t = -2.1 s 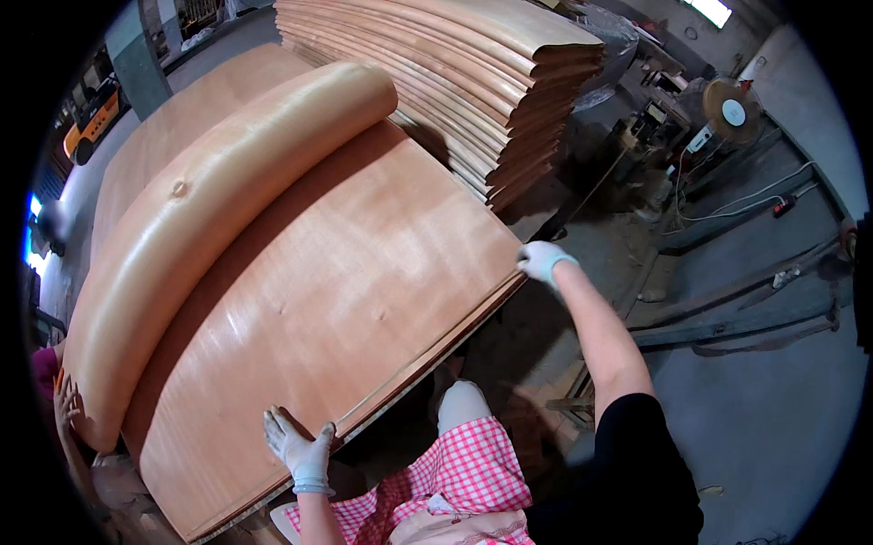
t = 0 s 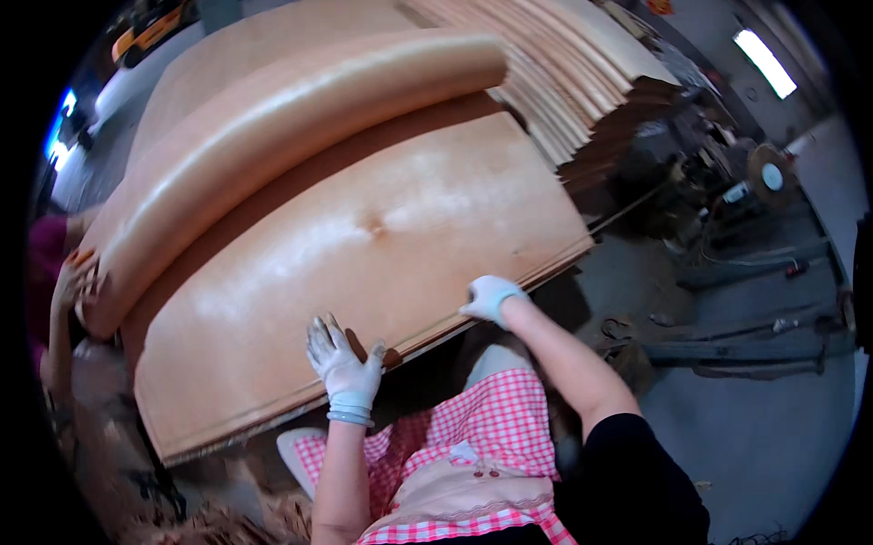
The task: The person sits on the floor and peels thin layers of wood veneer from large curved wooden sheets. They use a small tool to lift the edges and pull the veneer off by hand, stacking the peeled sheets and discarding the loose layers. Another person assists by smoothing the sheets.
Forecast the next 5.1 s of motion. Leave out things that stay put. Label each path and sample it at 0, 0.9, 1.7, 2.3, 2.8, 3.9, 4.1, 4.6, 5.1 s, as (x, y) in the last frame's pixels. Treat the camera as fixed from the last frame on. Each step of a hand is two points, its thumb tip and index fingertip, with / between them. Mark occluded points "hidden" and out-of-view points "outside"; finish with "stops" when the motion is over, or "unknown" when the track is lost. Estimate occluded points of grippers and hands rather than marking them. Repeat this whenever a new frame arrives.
thin brown tape strip: (426, 331) (465, 315) (285, 400) (404, 341) (495, 295) (340, 389) (288, 400) (325, 380) (457, 308)
left hand: (365, 351)/(313, 322) (420, 351)/(404, 341) (177, 442)/(176, 443) (298, 366)/(253, 355) (386, 350)/(333, 314) (264, 413)/(260, 415) (178, 444)/(178, 444) (183, 429)/(168, 431) (393, 341)/(339, 307)
right hand: (463, 313)/(473, 303) (525, 284)/(526, 281) (505, 293)/(509, 286) (474, 308)/(486, 301) (569, 250)/(570, 246) (448, 356)/(448, 350) (491, 302)/(495, 299) (474, 306)/(489, 294) (510, 280)/(511, 276)

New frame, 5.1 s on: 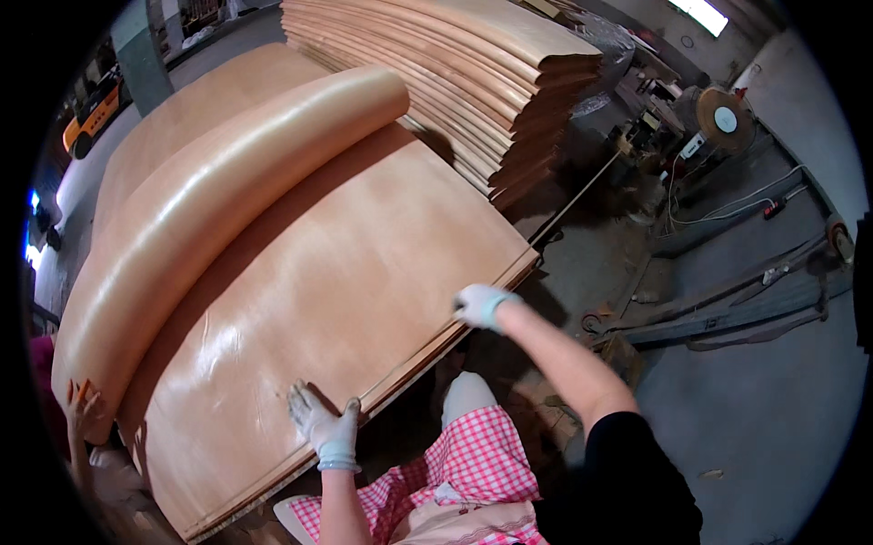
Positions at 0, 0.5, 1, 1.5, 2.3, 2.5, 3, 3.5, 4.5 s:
thin brown tape strip: (409, 358) (574, 240) (432, 416) (285, 479) (272, 475) (285, 465) (382, 392) (446, 335) (308, 454)
left hand: (354, 403)/(296, 382) (348, 408)/(297, 389) (383, 460)/(378, 456) (204, 520)/(205, 523) (192, 521)/(190, 525) (189, 526)/(189, 527) (346, 410)/(293, 390) (337, 421)/(285, 395) (264, 483)/(263, 486)
right hand: (459, 317)/(461, 310) (541, 255)/(547, 256) (385, 467)/(374, 452) (470, 341)/(471, 337) (417, 365)/(428, 350) (413, 363)/(429, 349) (398, 376)/(411, 362) (534, 256)/(532, 252) (376, 420)/(377, 412)

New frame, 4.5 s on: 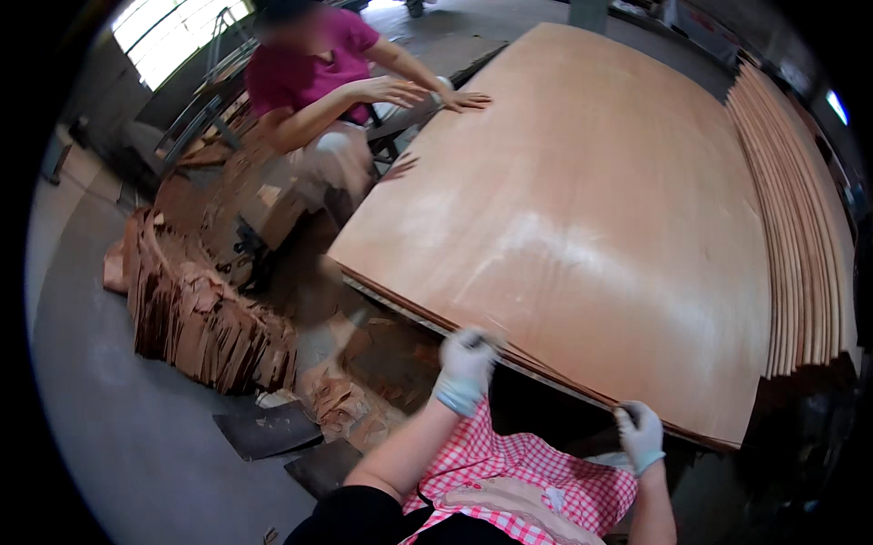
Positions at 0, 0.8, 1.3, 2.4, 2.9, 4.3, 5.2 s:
thin brown tape strip: (557, 375) (494, 342) (581, 383) (739, 456) hidden hidden hidden
left hand: (494, 344)/(493, 344) (339, 261)/(334, 258) (511, 326)/(495, 282) (532, 355)/(528, 299) (606, 413)/(622, 380) (472, 302)/(450, 270) (331, 253)/(310, 238)
right hand: (618, 414)/(618, 410) (649, 411)/(660, 416) (631, 403)/(641, 404) (706, 450)/(715, 448) (680, 438)/(687, 418) (660, 381)/(678, 360) unknown

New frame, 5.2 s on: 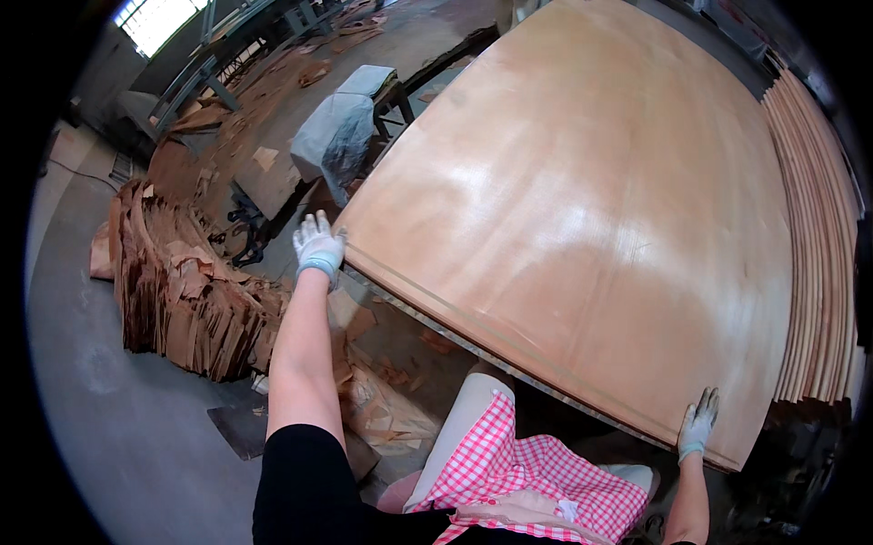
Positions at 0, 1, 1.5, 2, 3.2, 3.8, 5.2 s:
left hand: (339, 230)/(314, 212) (598, 355)/(599, 314) (576, 335)/(577, 299) (574, 340)/(573, 303) (417, 262)/(385, 247) (367, 247)/(356, 240) (382, 249)/(380, 269)

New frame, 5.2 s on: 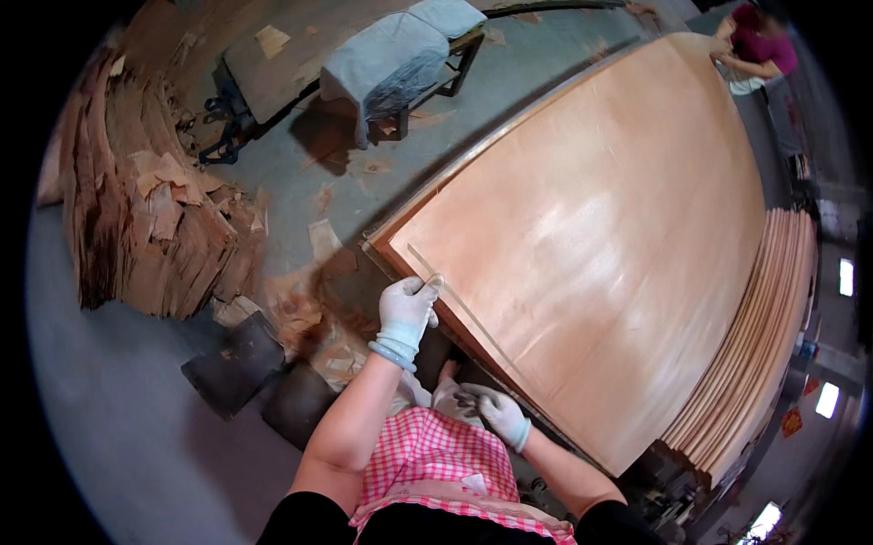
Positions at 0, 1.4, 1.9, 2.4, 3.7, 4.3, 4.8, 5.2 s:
stack of thin wood veneer sheets: (593, 238) (591, 229) (585, 217) (587, 206) (596, 208) (589, 205) (607, 200) (595, 209)
left hand: (436, 275)/(430, 295) (430, 280)/(423, 298) (410, 270)/(387, 273) (411, 255)/(404, 273) (414, 269)/(394, 257) (406, 256)/(399, 264) (400, 250)/(396, 255) (413, 299)/(390, 285)
right hand: (485, 392)/(468, 383) (433, 231)/(414, 213) (438, 236)/(429, 228) (405, 241)/(417, 227) (436, 238)/(427, 208) (412, 237)/(425, 219) (409, 234)/(417, 216) (432, 235)/(420, 208)

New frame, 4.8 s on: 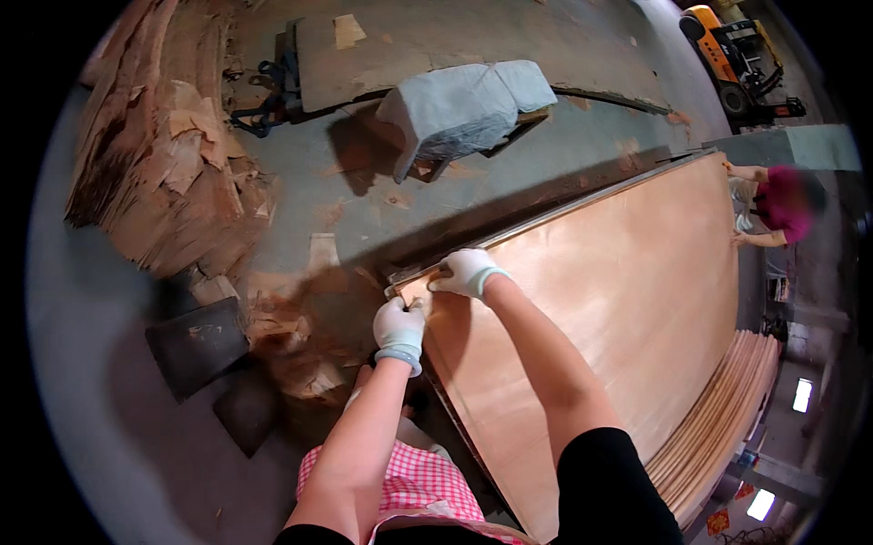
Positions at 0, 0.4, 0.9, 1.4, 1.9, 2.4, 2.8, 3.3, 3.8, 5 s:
stack of thin wood veneer sheets: (614, 313) (604, 320) (610, 330) (614, 376) (606, 402) (619, 411) (609, 433) (629, 412) (628, 417) (635, 484)
left hand: (416, 300)/(408, 302) (415, 349)/(395, 329) (457, 343)/(430, 326) (499, 351)/(512, 317) (390, 240)/(385, 241) (415, 245)/(401, 245) (428, 244)/(411, 238) (468, 275)/(454, 265) (473, 304)/(465, 290) (569, 525)/(568, 514)
right hand: (431, 289)/(441, 272) (452, 297)/(448, 267) (485, 310)/(494, 270) (472, 480)/(455, 469) (517, 517)/(525, 496) (534, 531)/(528, 515) (543, 520)/(537, 518) (529, 510)/(549, 514) (526, 506)/(547, 514) (539, 513)/(548, 517)

